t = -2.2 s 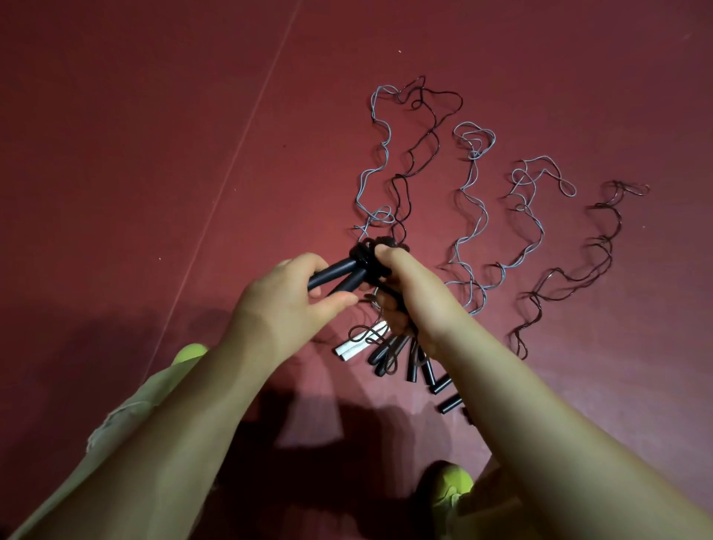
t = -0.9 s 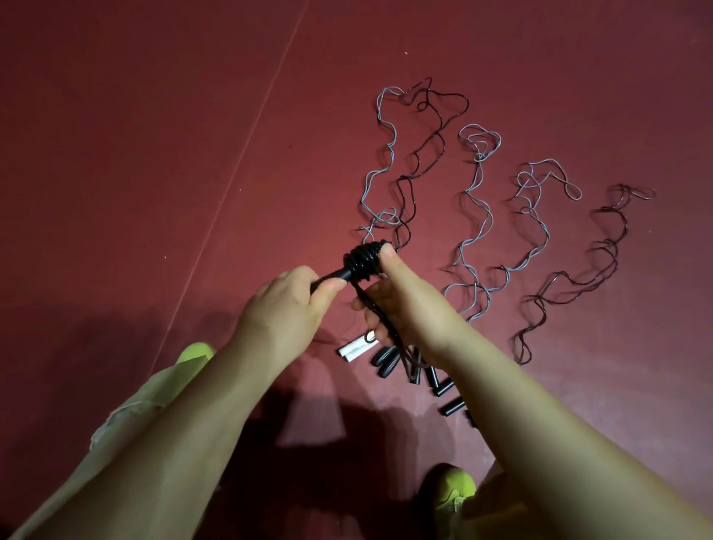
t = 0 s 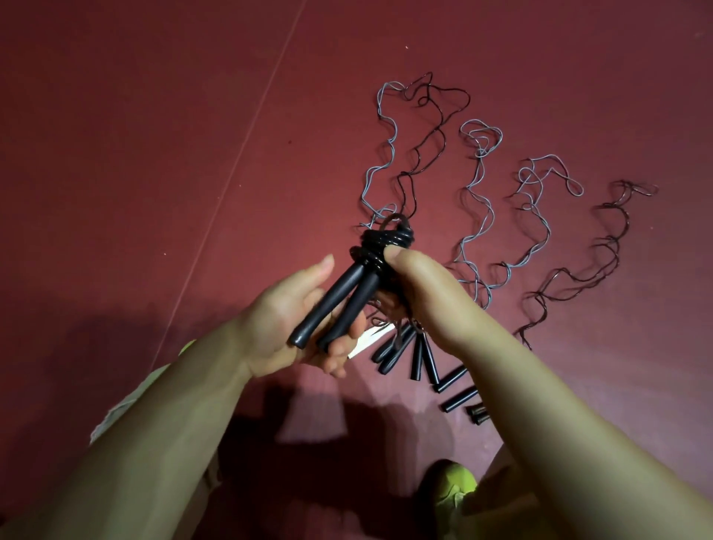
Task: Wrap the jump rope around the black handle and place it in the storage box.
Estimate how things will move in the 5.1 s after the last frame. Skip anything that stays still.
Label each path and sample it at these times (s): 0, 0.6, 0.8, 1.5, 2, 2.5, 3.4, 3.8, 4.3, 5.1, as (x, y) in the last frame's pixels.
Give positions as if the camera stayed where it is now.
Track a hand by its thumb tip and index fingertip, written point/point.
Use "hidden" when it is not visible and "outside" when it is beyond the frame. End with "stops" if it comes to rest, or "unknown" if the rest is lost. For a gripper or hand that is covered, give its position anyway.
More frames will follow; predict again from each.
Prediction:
black jump rope with black handles: (371, 265) (357, 271) (351, 263) (366, 262) (390, 251) (397, 265) (386, 273) (397, 278) (441, 311) hidden
left hand: (339, 259)/(364, 338) (333, 266)/(331, 322) (327, 262)/(323, 304) (365, 298)/(332, 293) (355, 255)/(398, 316) (378, 272)/(386, 308) (371, 292)/(364, 297) (396, 315)/(355, 303) (398, 313)/(438, 392) unknown
right hand: (380, 255)/(373, 282) (376, 254)/(378, 321) (368, 249)/(356, 310) (372, 246)/(379, 279) (401, 238)/(391, 263) (396, 245)/(401, 281) (387, 252)/(398, 295) (400, 241)/(396, 284) (450, 289)/(451, 309) unknown

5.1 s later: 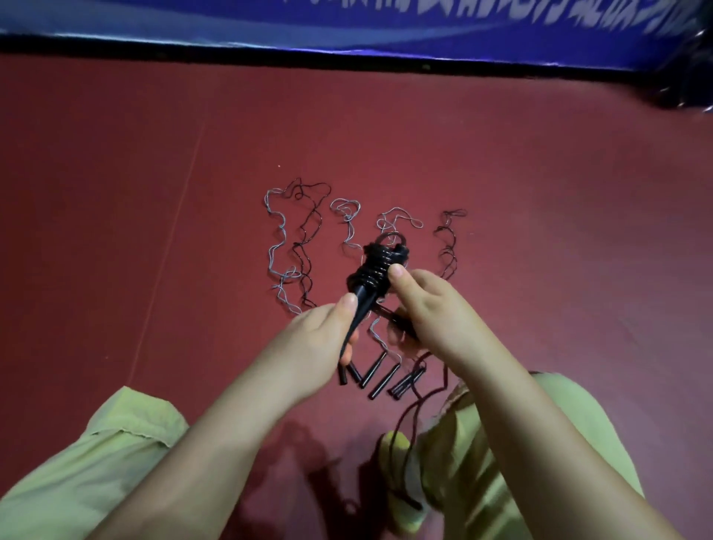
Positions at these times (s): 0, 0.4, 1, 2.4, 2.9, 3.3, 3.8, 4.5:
black jump rope with black handles: (371, 279) (425, 265) hidden hidden hidden hidden hidden hidden
left hand: (346, 285)/(355, 336) (398, 281)/(379, 309) unknown
right hand: (388, 260)/(383, 292) (457, 239)/(433, 273) unknown

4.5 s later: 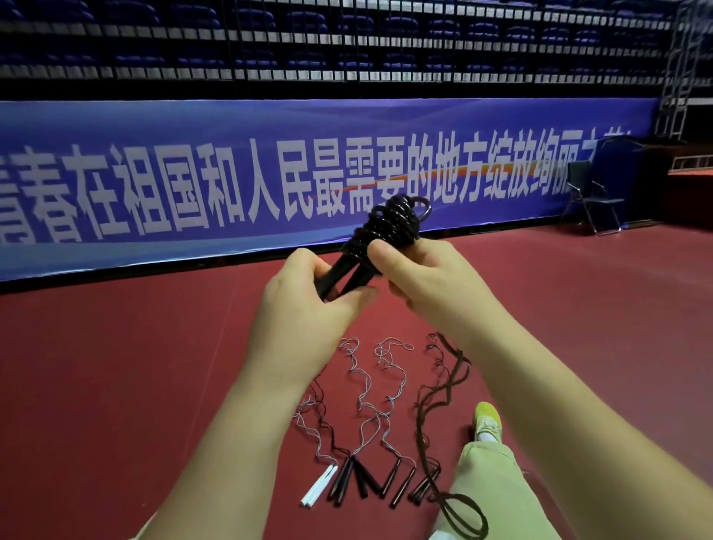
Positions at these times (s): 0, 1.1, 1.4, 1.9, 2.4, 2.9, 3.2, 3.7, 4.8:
black jump rope with black handles: (363, 245) (377, 269) (391, 270) (367, 270) (380, 283) (371, 292) (363, 276) (393, 295) (386, 288)
left hand: (374, 283)/(340, 281) (375, 289)/(349, 306) (354, 278)/(424, 335) (342, 276)/(358, 323) (394, 314)/(368, 323) (353, 285)/(377, 345) (366, 282)/(347, 334) (376, 319)/(431, 358) (392, 306)/(360, 318)
right hand: (363, 241)/(367, 281) (372, 246)/(374, 295) (393, 252)/(387, 281) (368, 266)/(385, 320) (383, 265)/(407, 291) (372, 270)/(385, 298) (371, 267)/(379, 314) (391, 280)/(383, 301) (386, 258)/(398, 306)

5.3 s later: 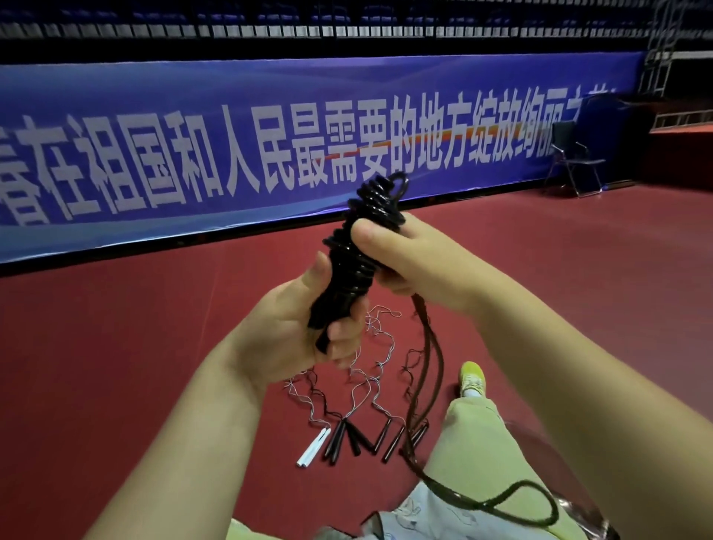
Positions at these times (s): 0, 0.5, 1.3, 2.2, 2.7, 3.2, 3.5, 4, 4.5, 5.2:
black jump rope with black handles: (352, 258) (347, 254) (353, 255) (366, 246) (353, 250) (354, 279) (351, 268) (347, 251) (351, 283) (356, 297)
left hand: (333, 257)/(371, 317) (351, 262)/(322, 289) (353, 285)/(333, 282) (366, 255)/(333, 299) (356, 273)/(312, 279) (328, 256)/(395, 334) (323, 252)/(367, 299) (339, 250)/(324, 298) (362, 304)/(355, 311) (357, 301)/(376, 323)
right hand: (342, 228)/(373, 260) (347, 230)/(365, 290) (352, 236)/(373, 272) (362, 218)/(383, 259) (359, 223)/(368, 262) (364, 251)/(376, 273) (359, 237)/(368, 272) (361, 237)/(364, 288) (355, 260)/(377, 293) (361, 269)/(385, 299)

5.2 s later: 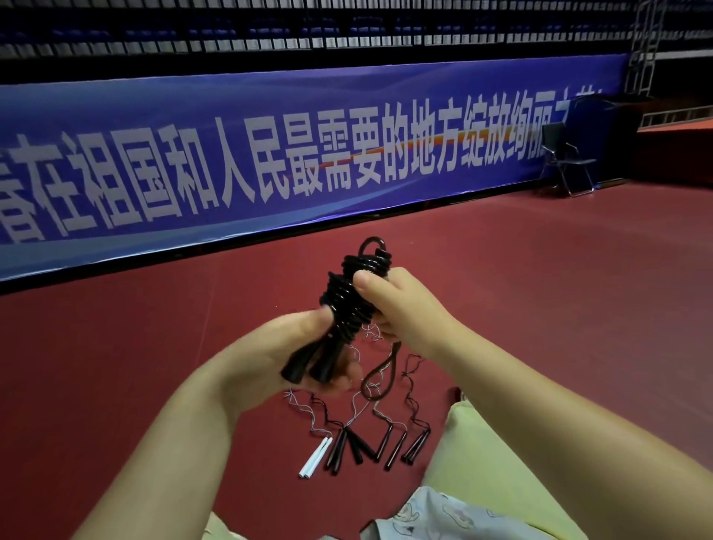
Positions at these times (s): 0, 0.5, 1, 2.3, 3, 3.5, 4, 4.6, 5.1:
black jump rope with black handles: (345, 306) (340, 291) (331, 297) (309, 322) (334, 318) (318, 305) (326, 315) (320, 325) (321, 338)
left hand: (344, 311)/(367, 331) (352, 283)/(335, 334) (347, 310)/(320, 291) (331, 330)/(324, 289) (369, 334)/(343, 264) (356, 312)/(324, 255) (344, 315)/(333, 272) (332, 315)/(321, 266) (325, 327)/(334, 278)
right hand: (350, 279)/(375, 307) (345, 267)/(372, 307) (337, 266)/(367, 322) (382, 280)/(377, 285) (384, 256)/(364, 254) (351, 269)/(343, 262) (349, 280)/(349, 270) (346, 277)/(350, 279) (345, 290)/(352, 288)

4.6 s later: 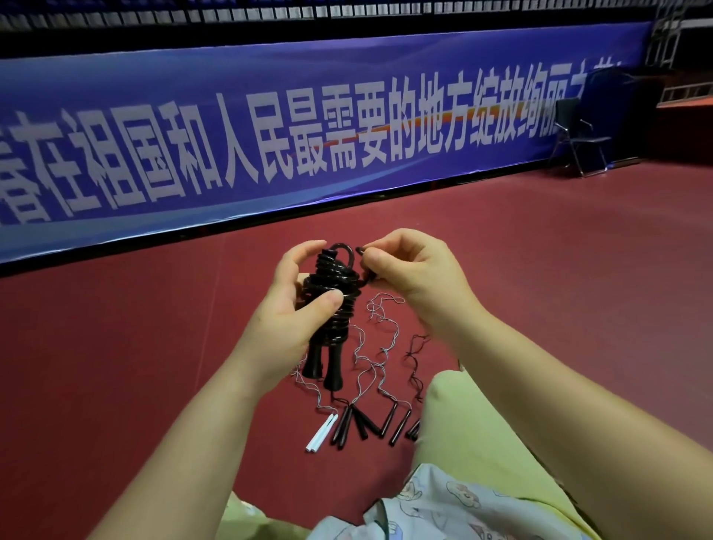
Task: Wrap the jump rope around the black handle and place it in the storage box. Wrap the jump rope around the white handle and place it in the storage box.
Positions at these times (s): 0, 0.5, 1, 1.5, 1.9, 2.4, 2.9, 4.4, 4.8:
black jump rope with black handles: (332, 303) (332, 316) (344, 324) (339, 330) (335, 330) (341, 344) (377, 321) (529, 422) (513, 403)
left hand: (344, 292)/(333, 242) (338, 304)/(346, 254) (351, 304)/(370, 264) (344, 310)/(364, 280) (339, 309)/(361, 291) (369, 307)/(373, 306) (400, 306)/(394, 287) (530, 401)/(518, 415) (493, 344)/(491, 347)
right hand: (359, 254)/(362, 256) (357, 266)/(365, 265) (358, 271)/(372, 272) (350, 276)/(354, 270) (366, 290)/(358, 266) (356, 293)/(367, 294) (392, 302)/(404, 301) (538, 437)/(546, 455) (511, 366)/(504, 373)

